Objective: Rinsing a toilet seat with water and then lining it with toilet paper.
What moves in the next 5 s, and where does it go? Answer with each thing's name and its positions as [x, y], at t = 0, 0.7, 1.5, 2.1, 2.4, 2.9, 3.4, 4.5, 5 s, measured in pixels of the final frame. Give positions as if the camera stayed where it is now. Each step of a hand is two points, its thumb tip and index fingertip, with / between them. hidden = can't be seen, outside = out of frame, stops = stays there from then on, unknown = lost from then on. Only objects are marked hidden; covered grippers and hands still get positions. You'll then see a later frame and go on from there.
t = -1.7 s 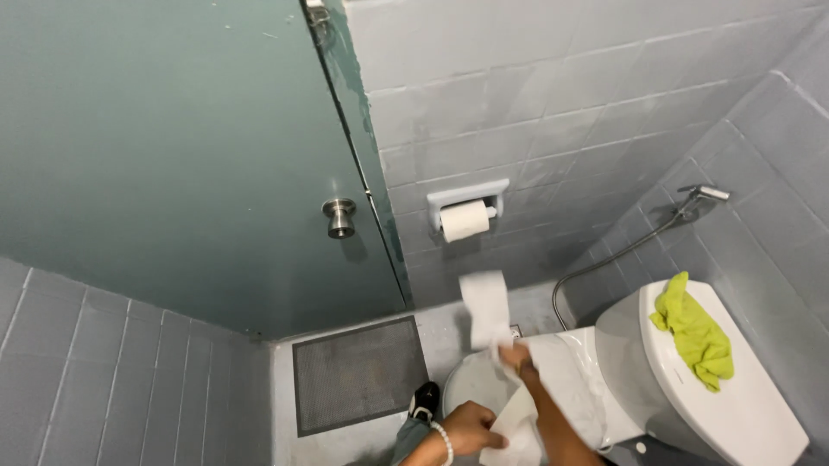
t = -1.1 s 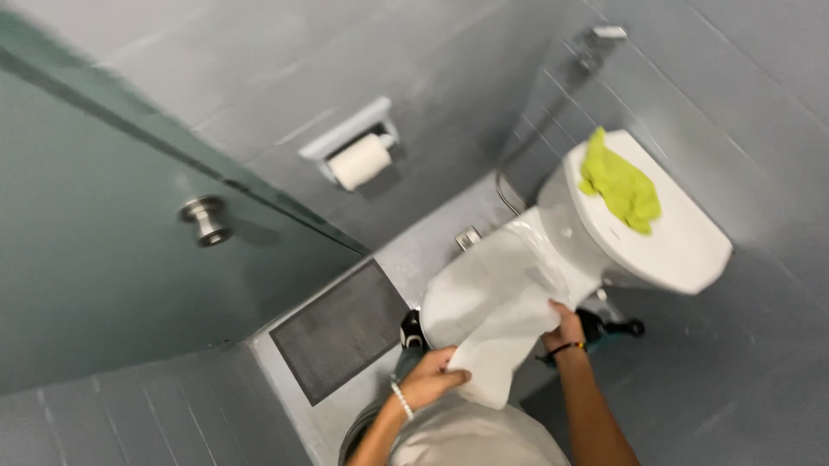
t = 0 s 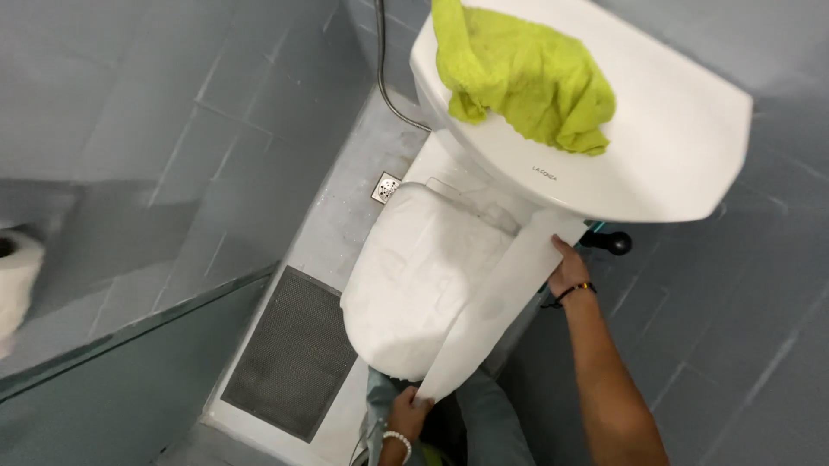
toilet paper roll: [13, 287] [13, 287] [13, 287] [68, 282] [66, 281] [30, 304] outside outside outside
short toilet paper strip: [495, 308] [482, 284] [461, 303] hidden hidden hidden hidden hidden hidden
left hand: [430, 402]/[425, 401] [417, 368]/[420, 373] [355, 374]/[356, 373] [91, 322]/[107, 316] [94, 323]/[133, 311] [47, 350]/[104, 331] [13, 375]/[95, 340] outside outside
right hand: [556, 236]/[547, 236] [535, 211]/[535, 220] [456, 307]/[454, 304] [26, 312]/[105, 249] [51, 312]/[98, 268] outside/[62, 325] outside/[25, 369] outside outside

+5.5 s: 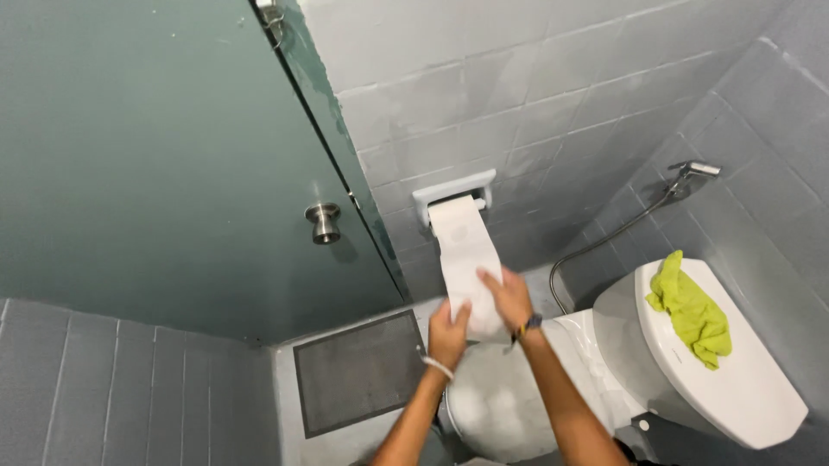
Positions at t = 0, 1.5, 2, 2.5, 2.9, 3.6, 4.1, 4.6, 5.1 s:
toilet paper roll: [453, 214] [461, 195] stops
long toilet paper strip: [471, 282] [479, 340] [458, 323] [468, 377] [504, 354] [574, 358] [590, 335] [593, 319] [593, 324]
right hand: [473, 270]/[475, 273] [469, 265]/[496, 258] [475, 214]/[485, 213] [512, 311]/[518, 317] [622, 400]/[618, 406] outside outside [647, 437]/[628, 446] [627, 441]/[613, 448]

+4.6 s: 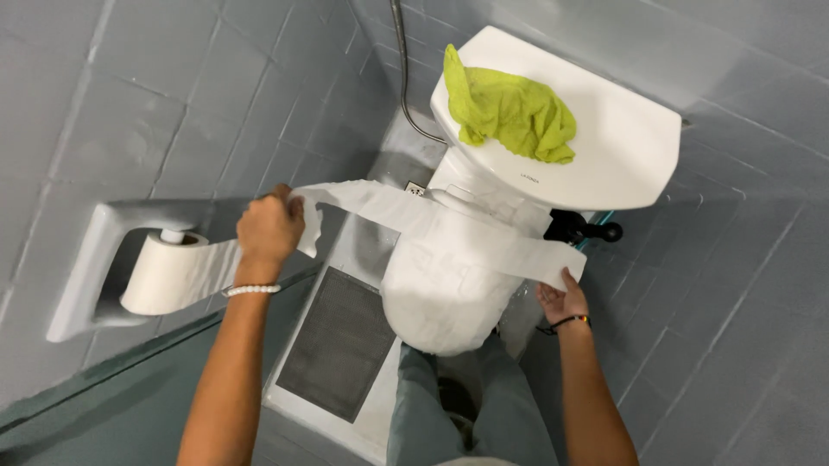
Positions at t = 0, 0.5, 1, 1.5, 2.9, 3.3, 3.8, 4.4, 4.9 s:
long toilet paper strip: [427, 223] [441, 213] [453, 214] [456, 216] [456, 230] [458, 225] [449, 231] [439, 228] [429, 236]
left hand: [297, 204]/[290, 203] [343, 202]/[333, 204] [419, 252]/[415, 249] [396, 244]/[394, 242] [503, 303]/[503, 263] [492, 289]/[491, 241] [441, 269]/[446, 247] [441, 265]/[450, 253] [421, 284]/[418, 273]
right hand: [564, 264]/[557, 278] [559, 266]/[554, 278] [551, 274]/[550, 281] [456, 284]/[458, 275] [512, 279]/[511, 287] [509, 280]/[506, 283] [479, 289]/[476, 294] [475, 262]/[488, 268] [462, 292]/[469, 282]

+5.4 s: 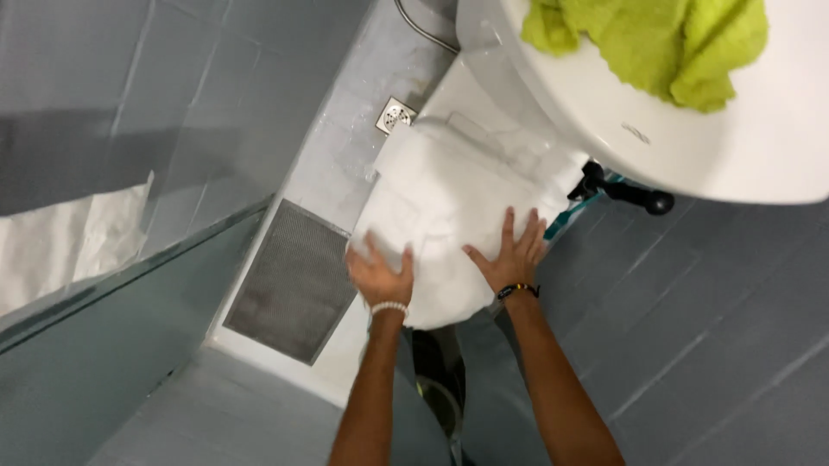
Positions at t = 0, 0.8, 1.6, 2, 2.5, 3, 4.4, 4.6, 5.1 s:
long toilet paper strip: [451, 220] [436, 215] [420, 244] [405, 243] [416, 112] [528, 178] [376, 215] [371, 210] [368, 215]
left hand: [409, 251]/[369, 237] [461, 229]/[443, 197] [421, 273]/[405, 256] [398, 263]/[396, 227] [437, 129]/[409, 108] [532, 214]/[534, 201] [380, 201]/[373, 200] [373, 199]/[365, 190] [369, 204]/[368, 197]
right hand: [467, 247]/[511, 207] [438, 290]/[432, 262] [420, 263]/[407, 244] [440, 333]/[434, 320] [464, 327]/[461, 324] [484, 343]/[475, 344] [448, 133]/[443, 116] [449, 118]/[439, 110] [436, 84]/[433, 85]

